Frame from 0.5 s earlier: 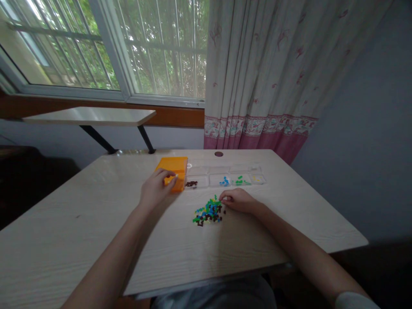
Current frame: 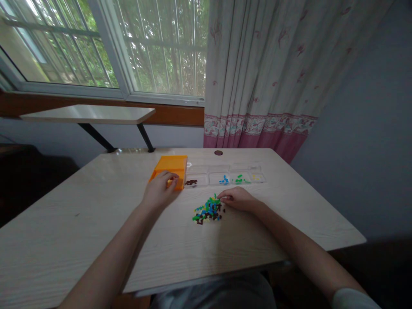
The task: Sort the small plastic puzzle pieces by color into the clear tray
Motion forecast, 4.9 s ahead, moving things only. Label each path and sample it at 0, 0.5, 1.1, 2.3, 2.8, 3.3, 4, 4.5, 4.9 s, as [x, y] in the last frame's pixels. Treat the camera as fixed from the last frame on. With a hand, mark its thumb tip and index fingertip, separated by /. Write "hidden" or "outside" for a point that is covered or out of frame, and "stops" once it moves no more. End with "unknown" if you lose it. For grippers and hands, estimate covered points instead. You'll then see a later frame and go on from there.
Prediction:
small green puzzle piece: hidden hidden [212, 200] [239, 174] [238, 176] [238, 176] [243, 175] hidden hidden
left hand: [177, 180]/[178, 179] [204, 200]/[207, 199] [208, 204]/[211, 201] [199, 199]/[200, 201] [194, 201]/[192, 204] [193, 207]/[189, 210] [192, 207]/[189, 209] [191, 209]/[191, 211] [188, 210]/[190, 213]
right hand: [223, 200]/[219, 199] [220, 198]/[219, 197] [215, 202]/[214, 200] [239, 178]/[238, 176] [239, 178]/[238, 176] [238, 178]/[237, 177] [246, 176]/[245, 175] [227, 188]/[226, 189] [224, 192]/[223, 192]

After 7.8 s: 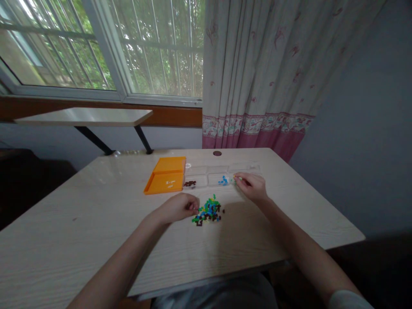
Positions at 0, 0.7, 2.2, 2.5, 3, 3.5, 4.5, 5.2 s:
small yellow puzzle piece: [236, 178] [261, 175] hidden hidden hidden hidden hidden hidden
small blue puzzle piece: hidden hidden [209, 201] [223, 186] [230, 181] [230, 181] [229, 177] hidden
left hand: [197, 213]/[194, 214] [199, 205]/[196, 207] [208, 202]/[206, 202] [192, 209]/[193, 211] [189, 211]/[192, 213] [190, 212]/[191, 213] [190, 208]/[190, 211] [192, 209]/[193, 210]
right hand: [237, 178]/[235, 177] [263, 174]/[263, 175] [211, 203]/[210, 201] [223, 188]/[222, 188] [232, 183]/[230, 182] [232, 182]/[230, 181] [232, 178]/[230, 177] [217, 202]/[214, 202]

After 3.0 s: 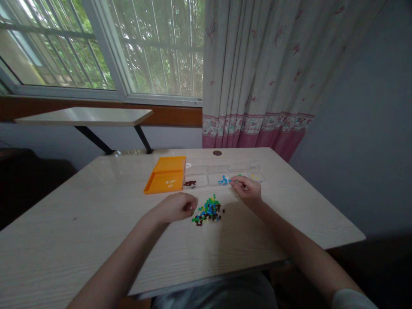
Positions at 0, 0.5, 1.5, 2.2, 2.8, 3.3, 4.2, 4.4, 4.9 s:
small green puzzle piece: hidden hidden hidden hidden hidden [208, 205] [237, 177] [241, 180] [237, 180]
left hand: [189, 211]/[192, 212] [190, 211]/[191, 213] [190, 208]/[190, 210] [192, 208]/[193, 210] [206, 205]/[207, 206] [206, 207]/[206, 209] [198, 218]/[196, 218] [195, 217]/[197, 218] [193, 216]/[197, 219]
right hand: [232, 183]/[230, 182] [232, 182]/[230, 181] [232, 178]/[230, 177] [217, 202]/[214, 201] [213, 208]/[211, 206] [213, 208]/[211, 207] [238, 179]/[237, 178] stops

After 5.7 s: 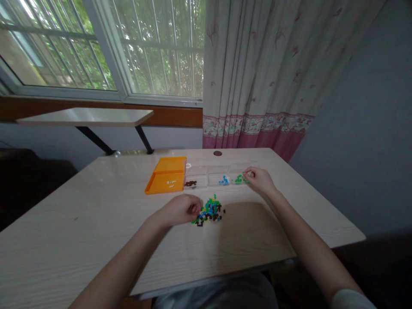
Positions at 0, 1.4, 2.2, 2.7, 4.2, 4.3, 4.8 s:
small white puzzle piece: hidden [211, 201] [210, 198] [197, 186] [189, 181] [182, 176] [173, 182]
left hand: [192, 215]/[197, 216] [212, 204]/[209, 206] [208, 201]/[208, 201] [196, 190]/[196, 188] [188, 184]/[186, 184] [181, 180]/[179, 180] [173, 182]/[169, 184]
right hand: [246, 174]/[245, 174] [215, 203]/[211, 201] [218, 203]/[215, 199] [227, 213]/[226, 210] [228, 210]/[223, 210] [228, 209]/[223, 210] [226, 207]/[223, 207]

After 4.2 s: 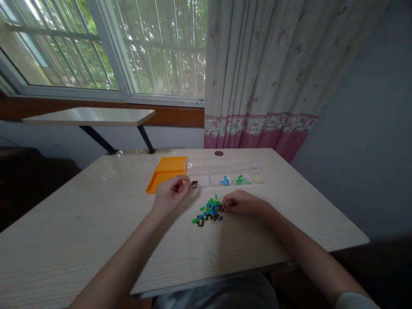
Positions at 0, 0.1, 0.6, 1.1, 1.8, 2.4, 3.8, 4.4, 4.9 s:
small white puzzle piece: [191, 181] [183, 176] [174, 181] hidden hidden hidden hidden hidden hidden
small brown puzzle piece: hidden hidden hidden hidden [215, 200] [214, 201] [196, 183] [190, 182] hidden
left hand: [189, 184]/[188, 183] [183, 180]/[181, 180] [175, 182]/[171, 183] [198, 194]/[200, 193] [209, 203]/[213, 199] [209, 204]/[213, 201] [192, 187]/[193, 184] [188, 182]/[186, 182] [208, 198]/[209, 201]
right hand: [229, 210]/[224, 210] [230, 210]/[224, 210] [227, 207]/[224, 207] [221, 199]/[221, 201] [216, 200]/[216, 205] [215, 201]/[216, 206] [226, 205]/[222, 204] [226, 204]/[223, 203] [220, 200]/[219, 198]

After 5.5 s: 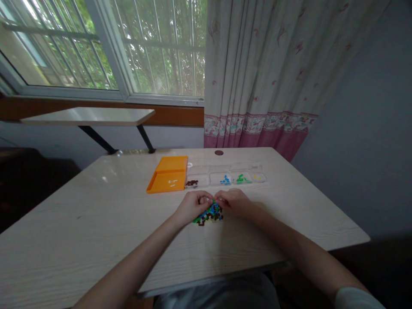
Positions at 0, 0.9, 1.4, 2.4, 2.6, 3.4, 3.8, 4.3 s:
small green puzzle piece: hidden [214, 198] [213, 198] [226, 188] [237, 182] [243, 179] [242, 174] [242, 175]
left hand: [211, 202]/[213, 201] [209, 200]/[213, 198] [210, 201]/[212, 199] [199, 198]/[201, 200] [197, 203]/[198, 206] [198, 206]/[199, 210] stops
right hand: [218, 202]/[216, 200] [215, 200]/[214, 200] [214, 199]/[213, 199] [227, 191]/[225, 189] [236, 184]/[234, 181] [242, 182]/[240, 179] [244, 176]/[243, 173] [244, 177]/[242, 176]

